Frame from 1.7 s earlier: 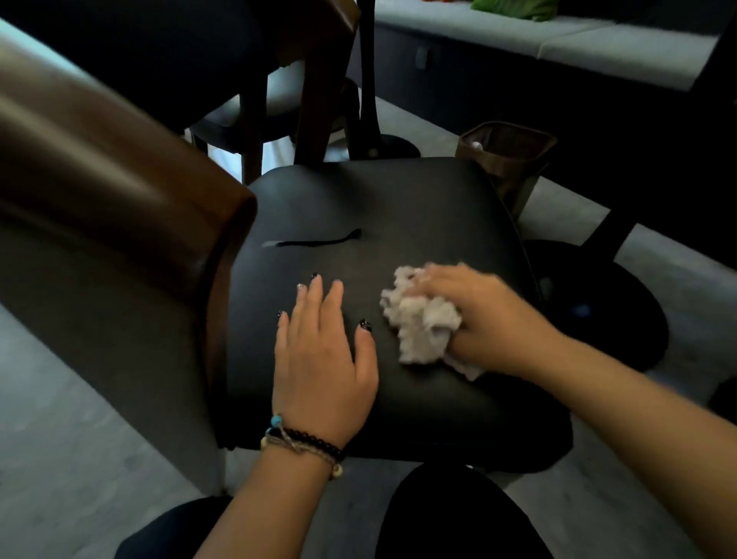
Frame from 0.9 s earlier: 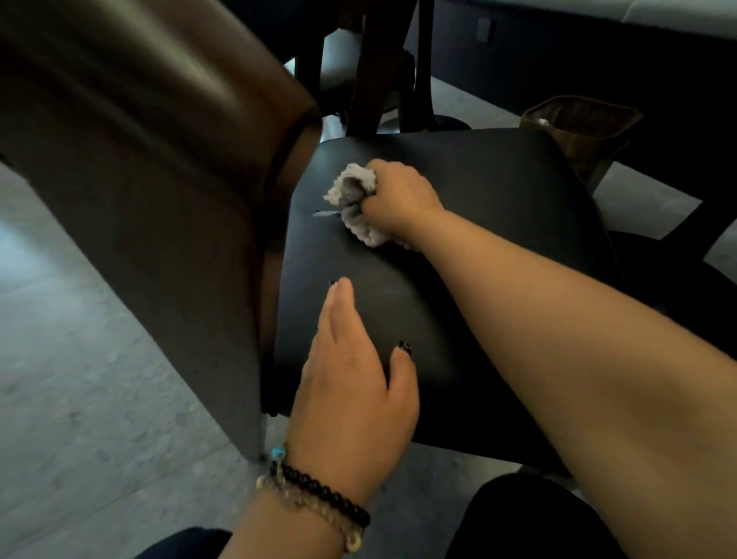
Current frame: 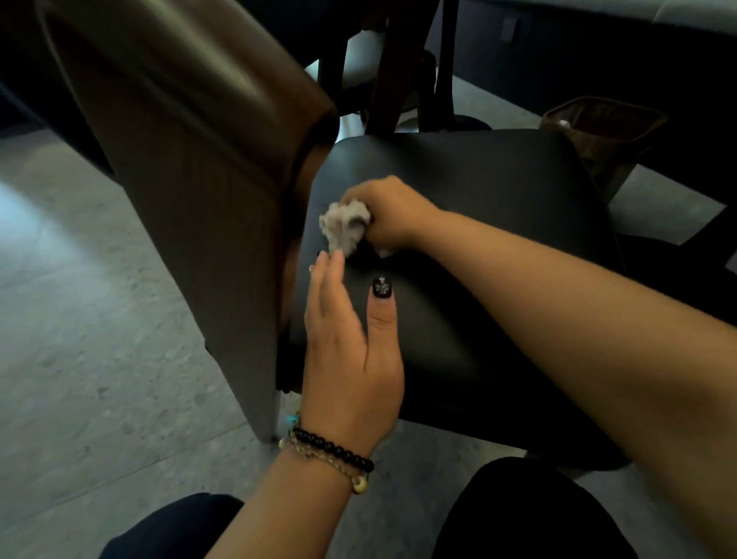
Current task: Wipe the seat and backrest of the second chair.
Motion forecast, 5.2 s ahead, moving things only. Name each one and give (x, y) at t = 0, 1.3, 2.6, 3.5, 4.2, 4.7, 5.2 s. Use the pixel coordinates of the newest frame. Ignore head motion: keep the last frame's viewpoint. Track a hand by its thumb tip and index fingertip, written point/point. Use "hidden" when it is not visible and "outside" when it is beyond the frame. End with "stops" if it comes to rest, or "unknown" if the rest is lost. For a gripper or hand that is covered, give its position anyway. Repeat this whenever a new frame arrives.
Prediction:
light grey cleaning cloth: (347, 226) (384, 311) (391, 402) (540, 335) (375, 220) (393, 189) (487, 187)
left hand: (382, 290)/(338, 244) (341, 260)/(378, 253) (365, 297)/(391, 289) (458, 288)/(423, 240) (373, 254)/(329, 212) (397, 267)/(359, 236) (415, 255)/(385, 215)
right hand: (368, 231)/(347, 221) (392, 331)/(393, 303) (331, 430)/(331, 429) (512, 370)/(529, 292) (385, 236)/(361, 204) (408, 193)/(387, 172) (493, 206)/(477, 184)

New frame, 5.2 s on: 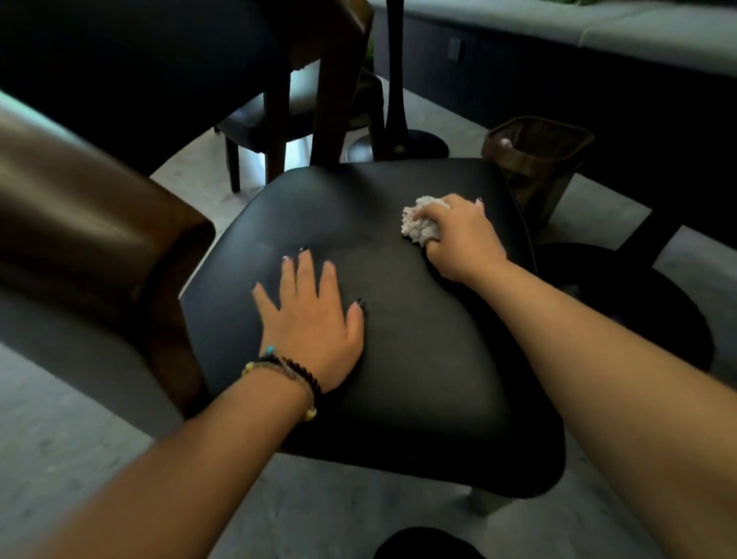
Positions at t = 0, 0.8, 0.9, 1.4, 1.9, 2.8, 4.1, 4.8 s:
light grey cleaning cloth: (424, 221) (449, 243) (447, 239) (479, 193) (361, 214) (279, 234) (393, 163) (387, 181)
left hand: (353, 297)/(323, 256) (410, 284)/(404, 248) (412, 285)/(406, 251) (413, 287)/(405, 252) (374, 281)/(335, 228) (354, 306)/(364, 282) (351, 302)/(362, 276) (351, 302)/(359, 282)
right hand: (431, 239)/(415, 218) (457, 268)/(437, 229) (454, 264)/(437, 227) (481, 204)/(471, 181) (380, 222)/(350, 206) (295, 235)/(261, 232) (394, 163)/(385, 157) (399, 193)/(379, 184)

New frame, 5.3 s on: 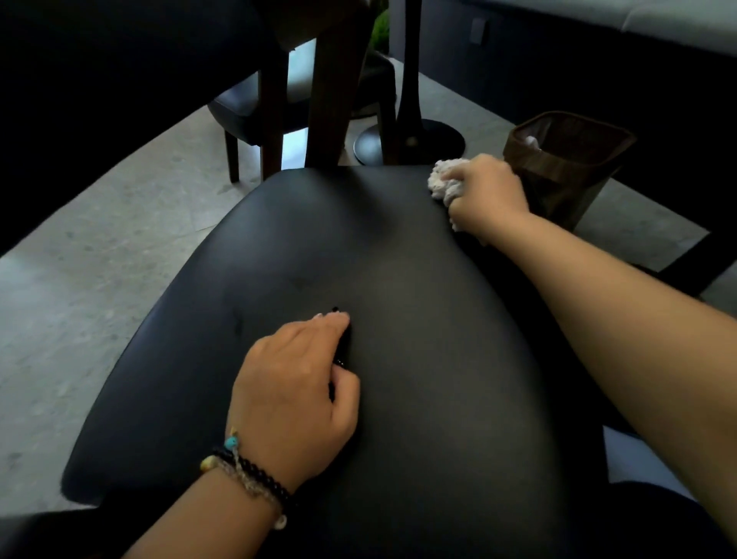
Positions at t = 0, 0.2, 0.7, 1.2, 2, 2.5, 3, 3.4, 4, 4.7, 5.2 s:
light grey cleaning cloth: (449, 184) (459, 224) (564, 235) (556, 215) (497, 181) (457, 204) (567, 238) (588, 396) (548, 315) outside hidden
left hand: (339, 367)/(346, 326) (406, 314)/(390, 286) (456, 307)/(449, 263) (464, 310)/(455, 262) (465, 309)/(447, 259) (457, 305)/(410, 229) (454, 305)/(411, 237) (453, 305)/(418, 258) (453, 326)/(424, 268) outside unknown
right hand: (457, 202)/(439, 181) (477, 247)/(447, 218) (549, 202)/(541, 208) (556, 205)/(549, 206) (504, 188)/(496, 170) (463, 210)/(450, 187) (557, 223)/(551, 219) (586, 417)/(586, 358) (542, 354)/(551, 287) outside unknown

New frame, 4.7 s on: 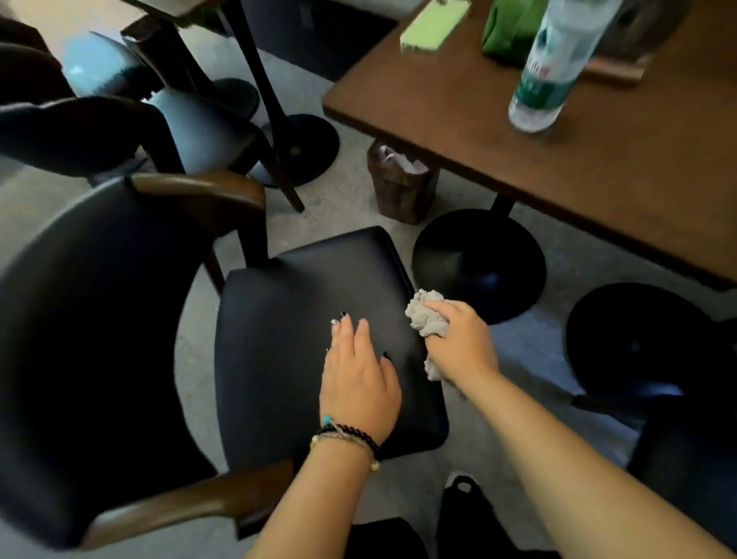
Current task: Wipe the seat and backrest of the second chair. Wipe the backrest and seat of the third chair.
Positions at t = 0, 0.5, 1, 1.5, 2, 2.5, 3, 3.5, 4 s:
light grey cleaning cloth: (430, 322) (221, 385) (143, 496) (142, 539) (167, 524) (317, 539) (580, 558) outside (248, 334)
black padded chair with wooden arms: (282, 357) (282, 357) (282, 357) (282, 357) (299, 321) (332, 331) (381, 357) (424, 376) (424, 376)
left hand: (382, 350)/(357, 312) (72, 393)/(71, 306) (30, 475)/(66, 387) (162, 454)/(197, 389) outside/(120, 484) outside/(229, 503) outside outside/(457, 545) (213, 296)/(245, 269)
right hand: (435, 335)/(423, 301) (215, 403)/(206, 341) (127, 484)/(157, 449) (119, 473)/(169, 501) (144, 484)/(197, 487) (263, 507)/(335, 502) (519, 540)/(566, 535) (643, 545)/(672, 512) (280, 287)/(274, 282)

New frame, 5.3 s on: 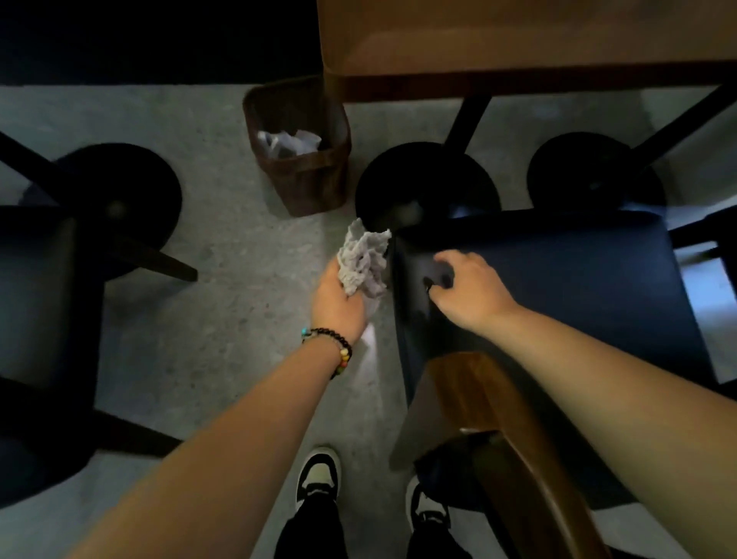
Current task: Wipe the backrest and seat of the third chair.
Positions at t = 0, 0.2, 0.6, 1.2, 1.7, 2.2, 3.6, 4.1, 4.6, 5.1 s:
light grey cleaning cloth: (364, 258) (374, 250) (391, 271) (386, 283) (409, 351) (493, 364) outside outside outside outside
left hand: (352, 274)/(348, 244) (363, 260)/(363, 247) (386, 304)/(389, 273) (383, 317)/(380, 285) (397, 375)/(412, 355) (472, 392)/(494, 340) outside/(486, 556) outside/(562, 542) outside/(575, 552) outside
right hand: (428, 284)/(435, 250) (419, 307)/(425, 245) (414, 324)/(420, 256) (426, 319)/(420, 258) (421, 306)/(424, 278) (507, 343)/(482, 323) outside outside outside outside

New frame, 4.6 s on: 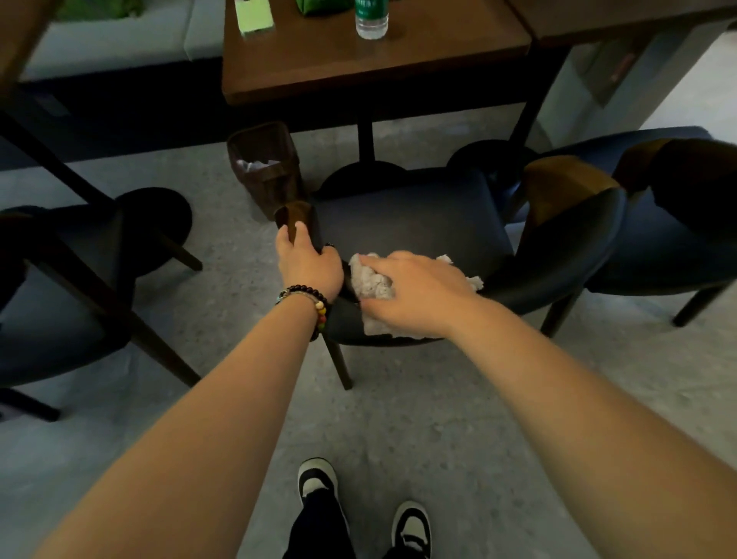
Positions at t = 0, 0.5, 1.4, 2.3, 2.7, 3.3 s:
light grey cleaning cloth: (386, 290) (408, 291) outside outside outside outside
left hand: (324, 243)/(293, 221) (319, 252)/(288, 228) outside outside outside outside
right hand: (358, 293)/(355, 248) (398, 300)/(388, 263) outside outside outside outside

